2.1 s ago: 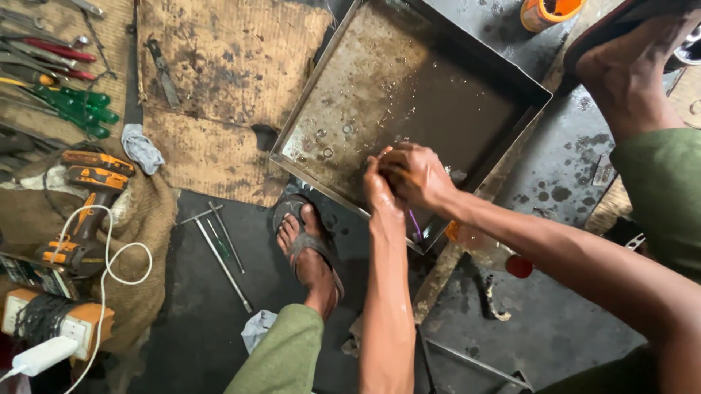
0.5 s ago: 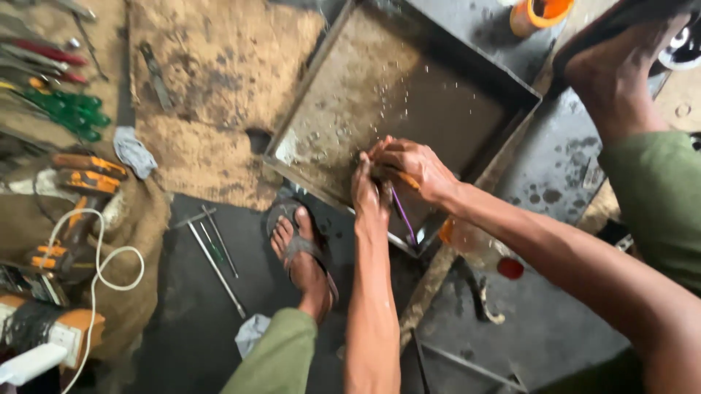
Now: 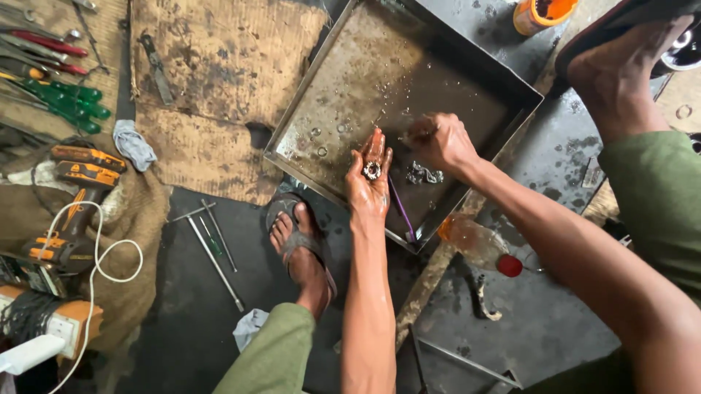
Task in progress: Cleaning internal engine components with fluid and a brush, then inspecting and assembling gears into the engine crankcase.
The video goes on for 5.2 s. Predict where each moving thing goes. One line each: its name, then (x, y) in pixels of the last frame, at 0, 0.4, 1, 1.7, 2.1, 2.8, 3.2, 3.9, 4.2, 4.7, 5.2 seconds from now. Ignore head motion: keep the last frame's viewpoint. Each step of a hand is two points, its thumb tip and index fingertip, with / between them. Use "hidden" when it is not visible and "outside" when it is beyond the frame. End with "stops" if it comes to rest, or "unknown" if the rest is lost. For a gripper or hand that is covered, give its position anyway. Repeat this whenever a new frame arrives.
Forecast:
wooden-handled paintbrush: (421, 130) (385, 169) (421, 144) (400, 157) (396, 134) (428, 124) (388, 153) (430, 142) (417, 134) (407, 126) (429, 91)
small metal gear: (372, 170) (374, 165) (377, 158) hidden hidden (379, 155) (373, 168) (372, 158) (377, 159) (390, 150) (402, 142)
left hand: (353, 149)/(370, 134) (357, 149)/(373, 136) (364, 151)/(370, 142) (366, 144)/(372, 138) (367, 144)/(374, 140) (368, 149)/(372, 143) (367, 151)/(372, 146) (365, 149)/(366, 141) (368, 148)/(368, 136) (405, 120)/(421, 99) (434, 115)/(439, 99)
right hand: (412, 139)/(408, 129) (379, 174)/(372, 163) (416, 153)/(412, 144) (381, 157)/(376, 147) (382, 154)/(385, 145) (419, 144)/(413, 134) (382, 163)/(375, 155) (419, 137)/(417, 131) (397, 148)/(397, 135) (406, 116)/(404, 101) (420, 108)/(433, 108)

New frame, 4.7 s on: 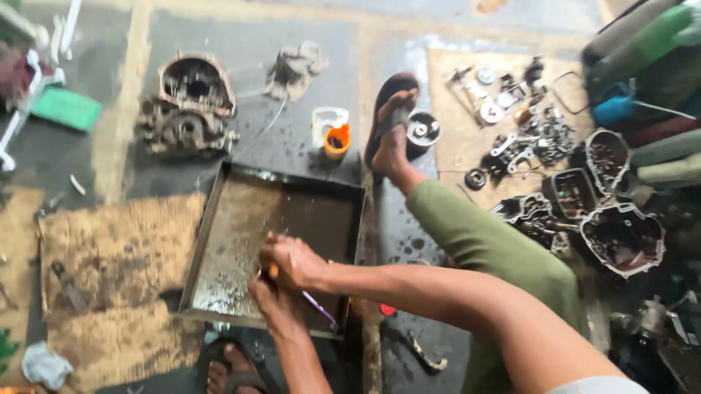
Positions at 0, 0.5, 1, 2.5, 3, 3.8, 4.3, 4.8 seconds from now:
wooden-handled paintbrush: (272, 268) (274, 239) (307, 230) (279, 241) (318, 253) (280, 249) (280, 253) (317, 245)
small metal gear: (280, 291) (288, 280) (295, 269) hidden (282, 278) hidden hidden (280, 283)
left hand: (267, 265)/(273, 246) (289, 251)/(288, 239) (290, 264)/(292, 261) (285, 244)/(291, 234) (271, 266)/(275, 263) (272, 256)/(275, 245) (289, 249)/(286, 236) (269, 277)/(274, 275)
right hand: (267, 262)/(262, 253) (273, 253)/(284, 248) (318, 224)/(314, 220) (277, 240)/(275, 236) (320, 235)/(318, 230) (278, 253)/(273, 243) (278, 250)/(274, 244) (319, 238)/(313, 231)

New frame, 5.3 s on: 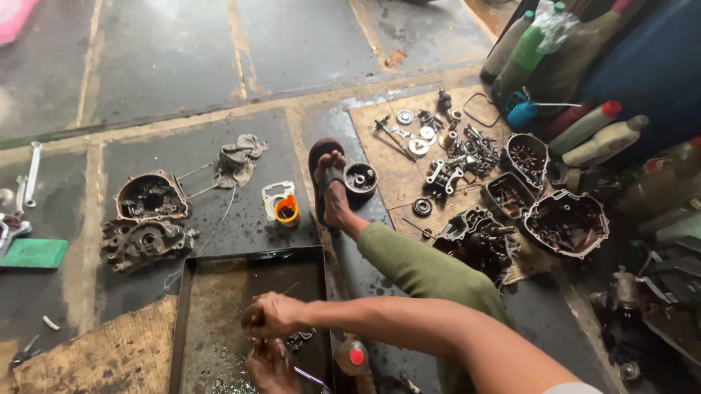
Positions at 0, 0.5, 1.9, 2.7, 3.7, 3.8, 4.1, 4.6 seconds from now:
wooden-handled paintbrush: (254, 318) (268, 333) (262, 324) (263, 316) (233, 324) stops
small metal gear: (267, 353) (254, 329) (253, 380) hidden hidden outside (194, 389) (211, 387)
left hand: (252, 388)/(257, 376) (249, 331)/(248, 311) (255, 367)/(250, 370) outside outside (193, 392)/(188, 393) (198, 379)/(199, 373) (207, 372)/(212, 375)
right hand: (255, 333)/(251, 325) (257, 333)/(255, 323) (281, 327)/(275, 319) (287, 329)/(290, 320) (208, 360)/(206, 363) (208, 367)/(204, 362) (202, 374)/(196, 367) (236, 368)/(246, 341)

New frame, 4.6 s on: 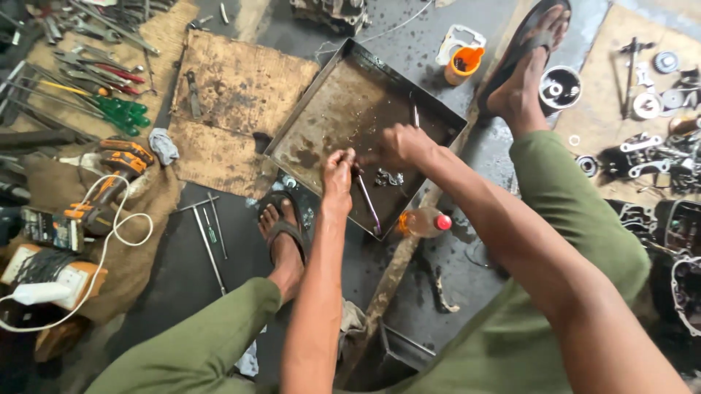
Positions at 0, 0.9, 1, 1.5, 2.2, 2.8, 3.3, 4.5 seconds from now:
small metal gear: (347, 163) (376, 179) (378, 179) (365, 175) (374, 178) (398, 160) (393, 154) (352, 199)
plastic bottle with red cap: (424, 222) (486, 94) (490, 100) (469, 172) (488, 199) (550, 252) (539, 226) (473, 252)
left hand: (351, 150)/(353, 154) (377, 169)/(387, 157) (381, 166)/(387, 156) (356, 153)/(375, 156) (374, 161)/(380, 166) (385, 152)/(402, 159) (381, 151)/(393, 150) (355, 192)/(367, 188)
right hand: (372, 166)/(392, 153) (490, 99)/(478, 98) (479, 121)/(472, 103) (426, 189)/(444, 148) (433, 208)/(462, 161) (474, 224)/(508, 182) (461, 215)/(489, 181) (498, 234)/(465, 239)

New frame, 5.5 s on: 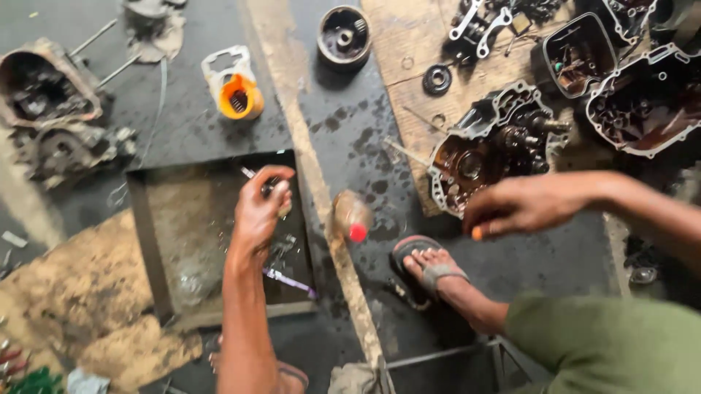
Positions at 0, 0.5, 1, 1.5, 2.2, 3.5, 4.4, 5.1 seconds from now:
small metal gear: (269, 188) (428, 67) (413, 60) (398, 53) stops
plastic bottle with red cap: (352, 216) (352, 216) (352, 216) (352, 216) (352, 216) (352, 216) (352, 216) (322, 216)
square metal tray: (219, 241) (219, 241) (219, 241) (219, 241) (219, 241) (209, 226) (227, 221) (239, 219)
left hand: (287, 185)/(289, 177) (426, 67)/(436, 57) (450, 47)/(454, 45) (321, 99)/(316, 85) outside (211, 305)/(221, 315) (235, 293)/(244, 301) (248, 294)/(259, 304)
right hand: (476, 237)/(463, 229) (494, 232)/(468, 230) (461, 240)/(441, 230) (411, 185)/(403, 173) (383, 224)/(377, 218) (265, 335)/(267, 333) (296, 331)/(290, 328) (315, 215)/(311, 211)

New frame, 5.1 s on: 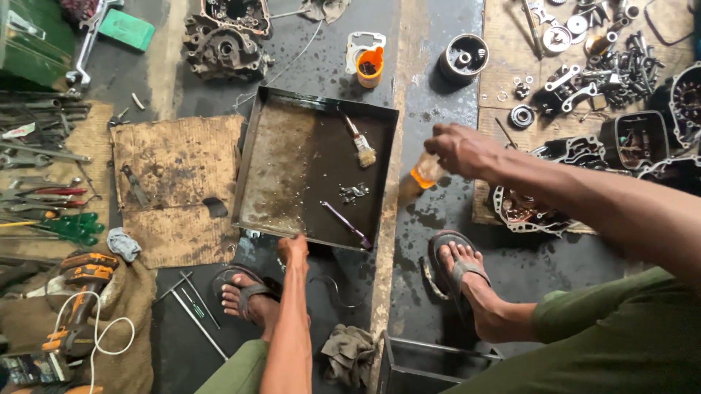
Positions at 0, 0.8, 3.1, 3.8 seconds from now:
plastic bottle with red cap: (429, 167) (428, 72) (434, 53) (434, 53)
square metal tray: (318, 170) (335, 170) (344, 162) (344, 162)
curved metal strip: (432, 281) (432, 281) (409, 280) (465, 229)
left hand: (299, 231)/(303, 245) (327, 232)/(323, 245) (395, 292)/(401, 278) (448, 249)/(450, 237)
right hand: (439, 153)/(435, 151) (439, 55)/(432, 50) (519, 60)/(513, 57) (485, 238)/(478, 225)

